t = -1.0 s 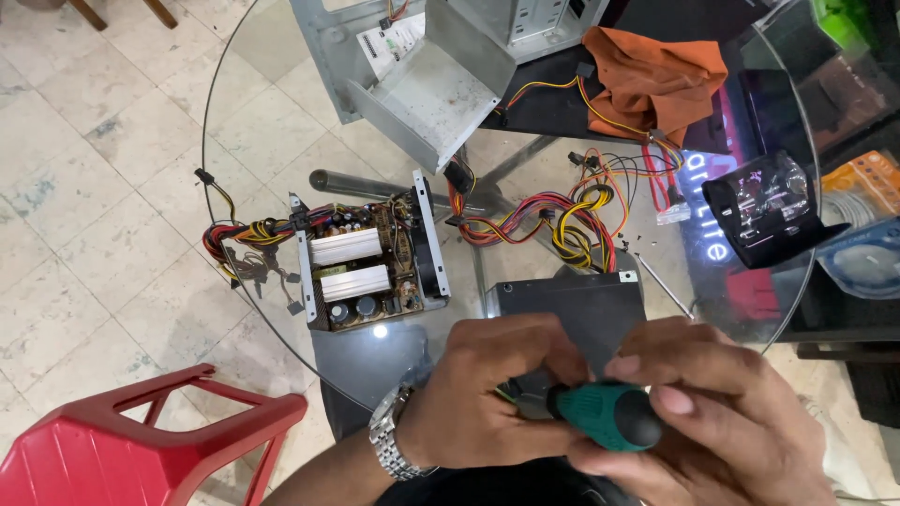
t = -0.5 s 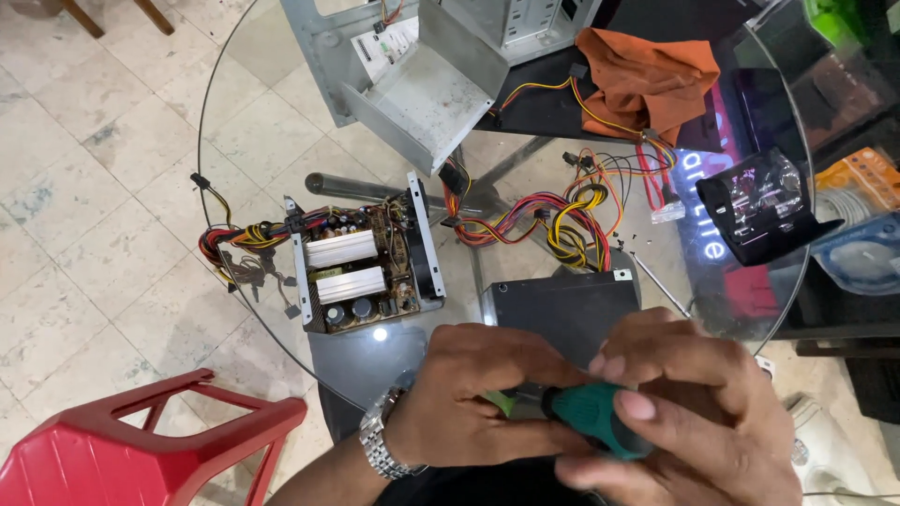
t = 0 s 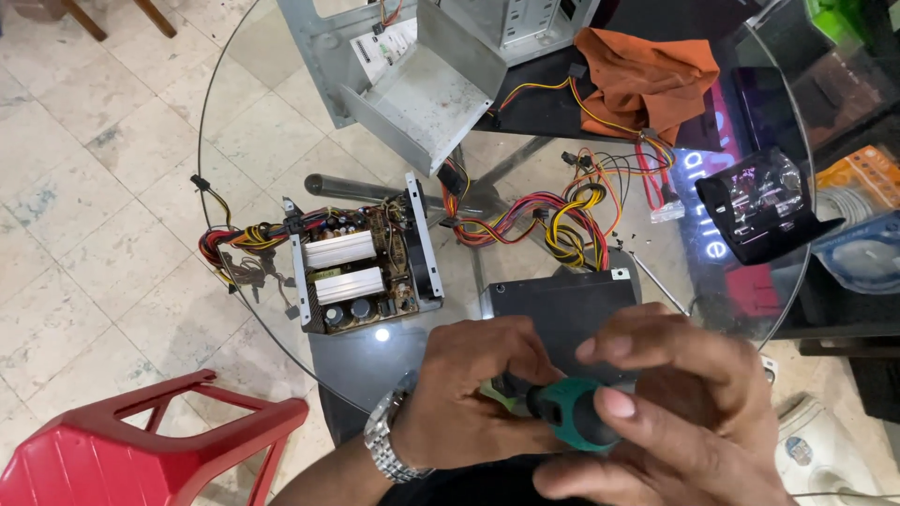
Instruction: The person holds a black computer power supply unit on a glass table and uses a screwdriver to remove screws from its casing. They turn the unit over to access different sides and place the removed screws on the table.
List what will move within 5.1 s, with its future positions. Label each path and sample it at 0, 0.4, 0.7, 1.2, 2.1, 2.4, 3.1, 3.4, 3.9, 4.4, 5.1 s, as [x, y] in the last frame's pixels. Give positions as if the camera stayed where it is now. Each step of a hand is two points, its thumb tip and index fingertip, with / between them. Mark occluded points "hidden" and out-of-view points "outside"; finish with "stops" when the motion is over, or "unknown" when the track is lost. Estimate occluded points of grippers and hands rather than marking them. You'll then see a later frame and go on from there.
green-handled screwdriver: [565, 408] [593, 419] [593, 410] [582, 396] [630, 385] [757, 370] [796, 308] [753, 303] [715, 283] [701, 288] [701, 288]
black power supply unit: [565, 323] [564, 320] [567, 320] [566, 315] [571, 337] [571, 337] [571, 337] [571, 337] [571, 337] [573, 333] [589, 364]
black power supply cover: [565, 318] [565, 318] [565, 318] [565, 318] [565, 318] [565, 318] [565, 318] [565, 318] [565, 318] [573, 333] [619, 374]
left hand: [577, 441]/[548, 390] [595, 459]/[593, 393] [585, 438]/[569, 401] [591, 430]/[587, 382] [549, 428]/[560, 369] [529, 405]/[530, 380] [621, 256]/[617, 276] [616, 238]/[620, 257] [586, 412]/[584, 281] [569, 379]/[497, 264] [652, 464]/[633, 332]
right hand: [543, 478]/[619, 398] [615, 475]/[633, 401] [625, 466]/[636, 401] [636, 446]/[645, 393] [638, 423]/[688, 372] [785, 359]/[791, 323] [810, 317]/[867, 343] [734, 323]/[775, 334] [713, 300]/[732, 287] [598, 398]/[635, 295] [632, 421]/[628, 288]

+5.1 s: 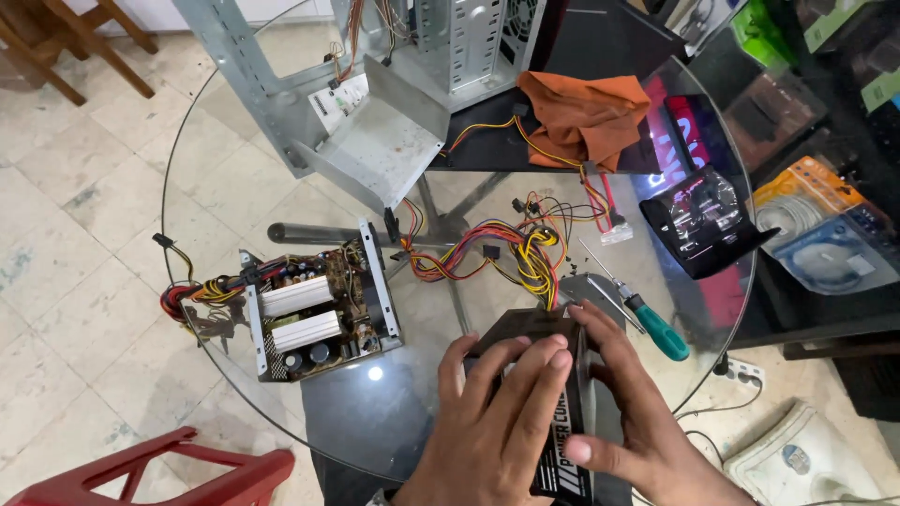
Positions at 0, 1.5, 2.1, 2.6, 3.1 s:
black power supply unit: [534, 394] [500, 370] [476, 375] [477, 386] [488, 395]
black power supply cover: [562, 401] [542, 347] [542, 359] [557, 366] [588, 365]
left hand: [577, 491]/[562, 360] [460, 352]/[442, 285] [421, 338]/[462, 303] [424, 346]/[457, 281] [429, 352]/[477, 332]
right hand: [574, 448]/[571, 314] [559, 464]/[532, 293] [561, 440]/[496, 279] [573, 434]/[513, 296] [602, 443]/[554, 299]

